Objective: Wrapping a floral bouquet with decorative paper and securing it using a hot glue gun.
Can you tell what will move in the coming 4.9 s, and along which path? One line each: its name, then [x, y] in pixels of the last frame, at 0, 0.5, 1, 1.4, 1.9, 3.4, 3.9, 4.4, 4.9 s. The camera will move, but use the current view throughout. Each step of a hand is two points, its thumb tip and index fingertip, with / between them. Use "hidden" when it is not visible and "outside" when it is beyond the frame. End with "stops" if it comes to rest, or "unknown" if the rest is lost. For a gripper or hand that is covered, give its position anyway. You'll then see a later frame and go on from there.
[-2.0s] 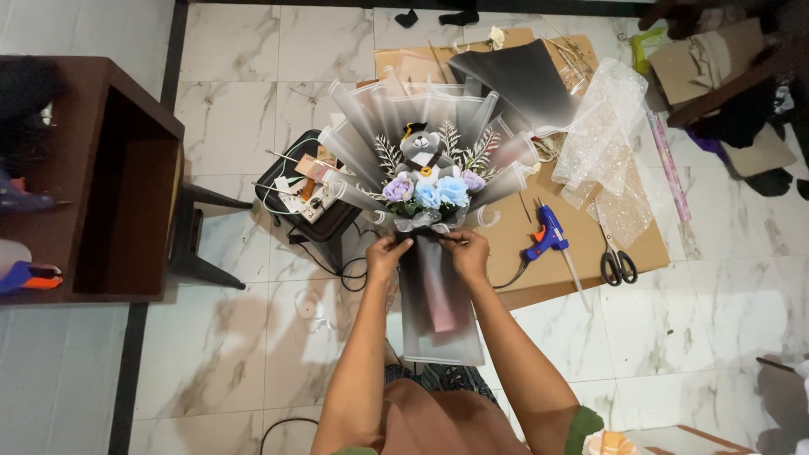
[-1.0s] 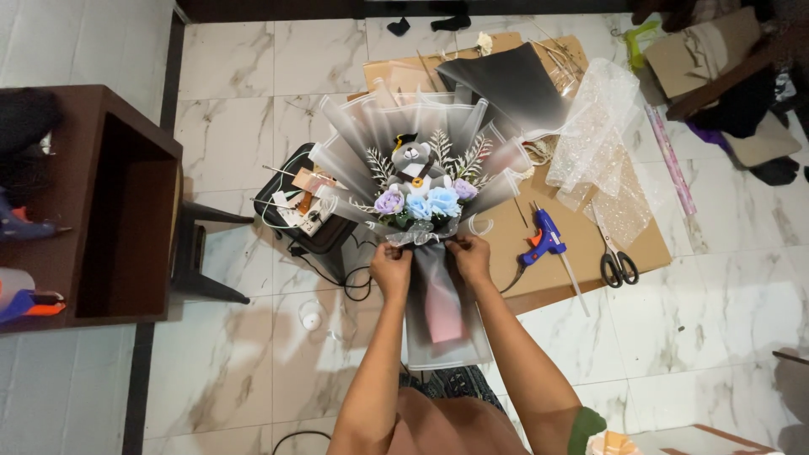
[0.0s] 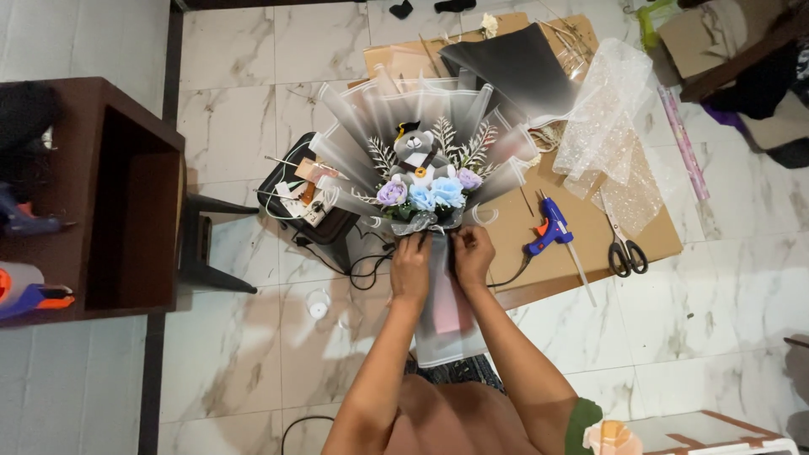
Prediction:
folded black-to-white gradient wrapping sheet: [445, 298] [451, 301] [443, 303] [445, 313] [448, 319] [450, 319] [449, 309] [461, 323] [452, 303]
left hand: [424, 251]/[429, 233] [428, 252]/[430, 234] [427, 259]/[422, 239] [424, 285]/[401, 268] [421, 287]/[420, 280] [445, 304]/[436, 291] [444, 293]/[434, 283] [446, 275]/[438, 262] [439, 260]/[425, 246]
right hand: [456, 232]/[462, 235] [456, 235]/[463, 232] [455, 240]/[461, 237] [467, 256]/[471, 245] [465, 279]/[467, 271] [473, 272]/[470, 269] [458, 325]/[457, 303] [465, 339]/[466, 320] [460, 317]/[464, 289]

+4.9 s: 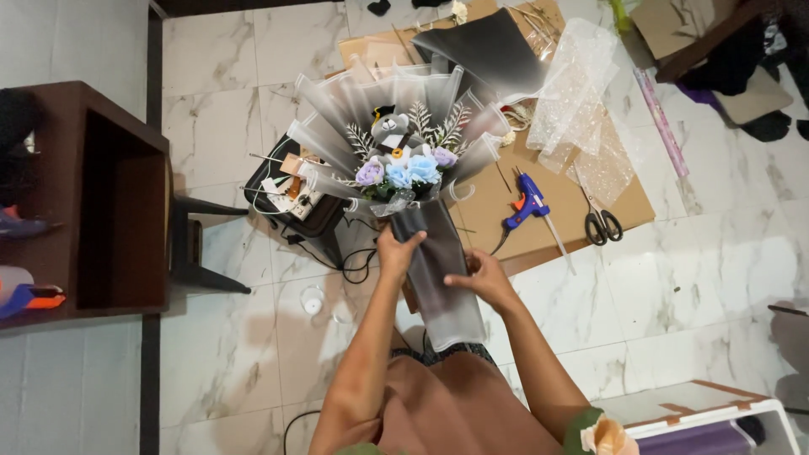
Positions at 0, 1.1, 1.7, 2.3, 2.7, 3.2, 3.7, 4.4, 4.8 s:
folded black-to-white gradient wrapping sheet: [439, 274] [471, 256] [474, 144] [475, 142] [461, 172] [417, 147] [394, 164] [398, 159] [402, 161]
left hand: [424, 235]/[411, 222] [475, 239]/[466, 223] [509, 243]/[523, 233] [452, 206]/[429, 164] [484, 212]/[462, 179] [456, 179]/[439, 165] [418, 163]/[404, 159] [423, 160]/[415, 157] [440, 167]/[413, 160]
right hand: [446, 286]/[450, 260] [485, 253]/[493, 216] [550, 226]/[533, 209] [497, 221]/[494, 204] [494, 237]/[488, 217] [507, 202]/[507, 222] [517, 215]/[516, 218] [532, 213]/[528, 206] [506, 210]/[507, 208]

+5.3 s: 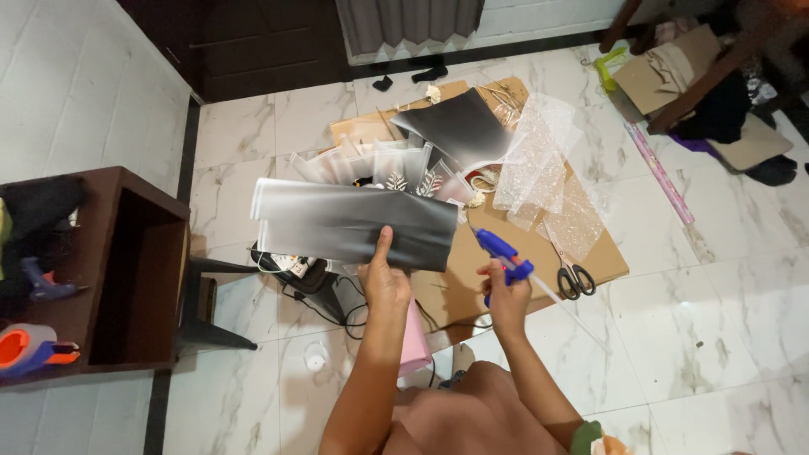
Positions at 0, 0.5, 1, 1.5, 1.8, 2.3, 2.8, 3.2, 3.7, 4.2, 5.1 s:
folded black-to-white gradient wrapping sheet: [356, 225] [369, 226] [432, 279] [426, 344] [403, 342] [409, 341] [410, 356] [408, 339] [409, 335] [404, 338] [417, 347]
left hand: [388, 233]/[371, 224] [400, 240]/[383, 230] [435, 286]/[418, 269] [439, 339]/[424, 305] [398, 319]/[386, 303] [389, 306]/[380, 297] [379, 306]/[377, 300] [372, 288]/[368, 286] [376, 293]/[378, 287] [383, 294]/[373, 288] [377, 288]/[372, 289]
right hand: [492, 261]/[486, 260] [507, 273]/[532, 260] [479, 315]/[461, 309] [445, 326]/[442, 318] [410, 312]/[411, 260] [412, 312]/[416, 290] [418, 299]/[414, 291] [416, 280]/[407, 274] [411, 277]/[412, 272] [413, 282]/[418, 284] [413, 278]/[419, 282]

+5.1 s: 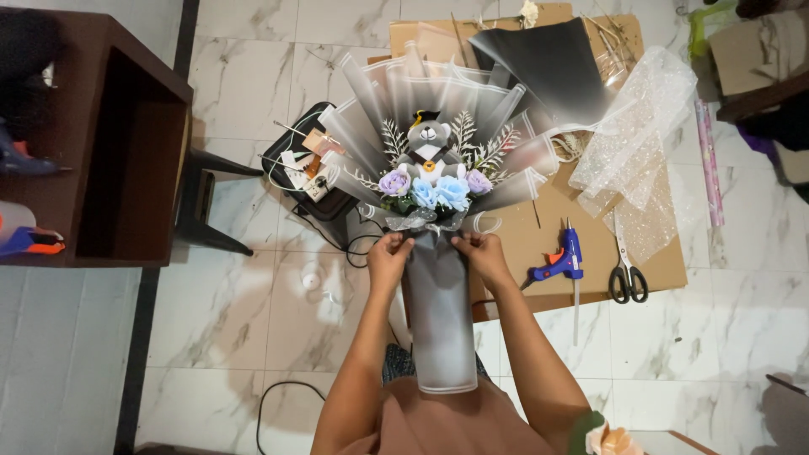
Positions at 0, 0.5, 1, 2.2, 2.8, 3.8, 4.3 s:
folded black-to-white gradient wrapping sheet: [441, 312] [441, 311] [434, 309] [434, 307] [435, 310] [429, 301] [431, 302]
left hand: [411, 240]/[403, 237] [409, 239]/[403, 237] [409, 233]/[401, 235] [406, 235]/[406, 232] [432, 249]/[413, 231] [433, 261]/[429, 233] [432, 261]/[428, 230]
right hand: [454, 239]/[459, 244] [451, 237]/[458, 242] [448, 231]/[453, 237] [447, 227]/[456, 231] [439, 232]/[451, 243] [451, 350]/[456, 352] [457, 277]/[457, 262]

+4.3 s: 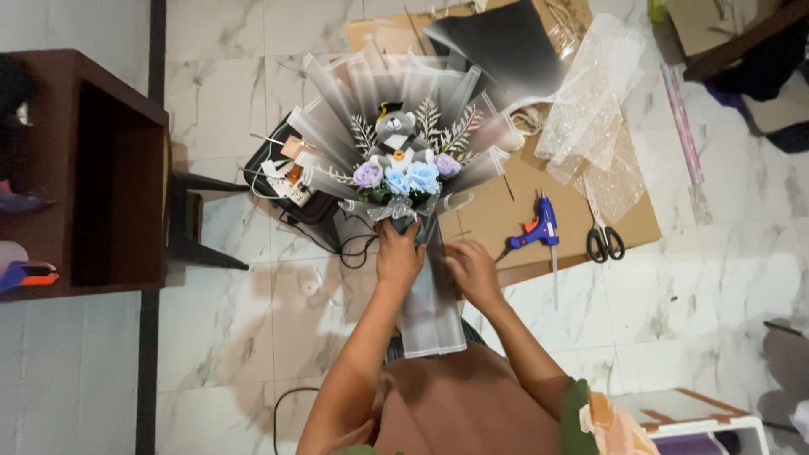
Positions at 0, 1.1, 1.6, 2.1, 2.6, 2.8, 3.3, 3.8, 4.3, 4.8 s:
left hand: [424, 247]/[417, 218] [405, 237]/[400, 219] [430, 222]/[398, 221] [427, 217]/[392, 219] [427, 217]/[376, 219] stops
right hand: [449, 259]/[448, 245] [458, 227]/[459, 213] [535, 232]/[536, 254] [534, 233]/[534, 244] [530, 251]/[541, 240] [523, 252]/[530, 243] [530, 243]/[533, 241] [516, 232]/[523, 242] [430, 193]/[421, 193] [507, 233]/[508, 226]

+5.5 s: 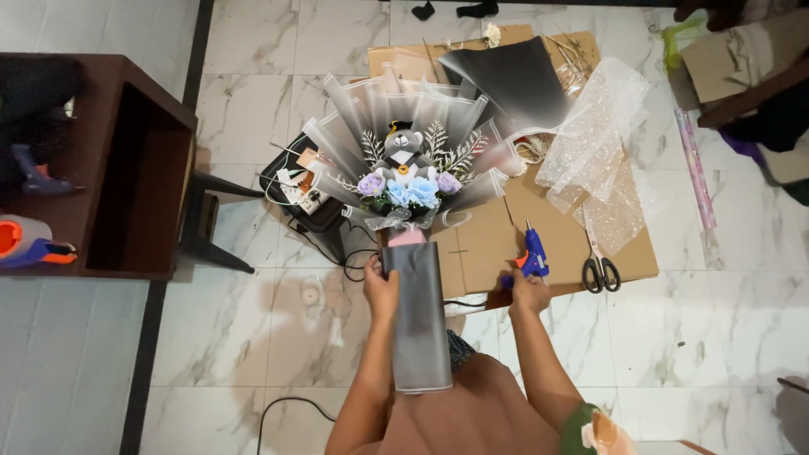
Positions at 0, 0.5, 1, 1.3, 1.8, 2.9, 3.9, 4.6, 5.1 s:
folded black-to-white gradient wrapping sheet: [417, 317] [362, 290] [327, 285] [338, 287] [339, 285] [327, 299] [329, 298] [387, 317] [416, 309]
blue hot glue gun with orange trigger: [532, 254] [509, 257] [464, 265] [458, 271] [434, 278] [422, 296] [445, 257] [550, 253] [551, 242]
left hand: [392, 267]/[368, 255] [343, 290]/[332, 281] [343, 300]/[349, 292] [342, 295]/[342, 293] [349, 298]/[350, 295] [355, 312]/[362, 305] [360, 320]/[368, 313] [354, 311]/[346, 302] [386, 278]/[380, 273]
right hand: [516, 268]/[528, 279] [491, 282]/[498, 255] [476, 278]/[478, 263] [462, 278]/[462, 277] [436, 286]/[444, 280] [422, 305]/[435, 295] [442, 261]/[454, 265] [565, 243]/[547, 251] [489, 251]/[489, 247]

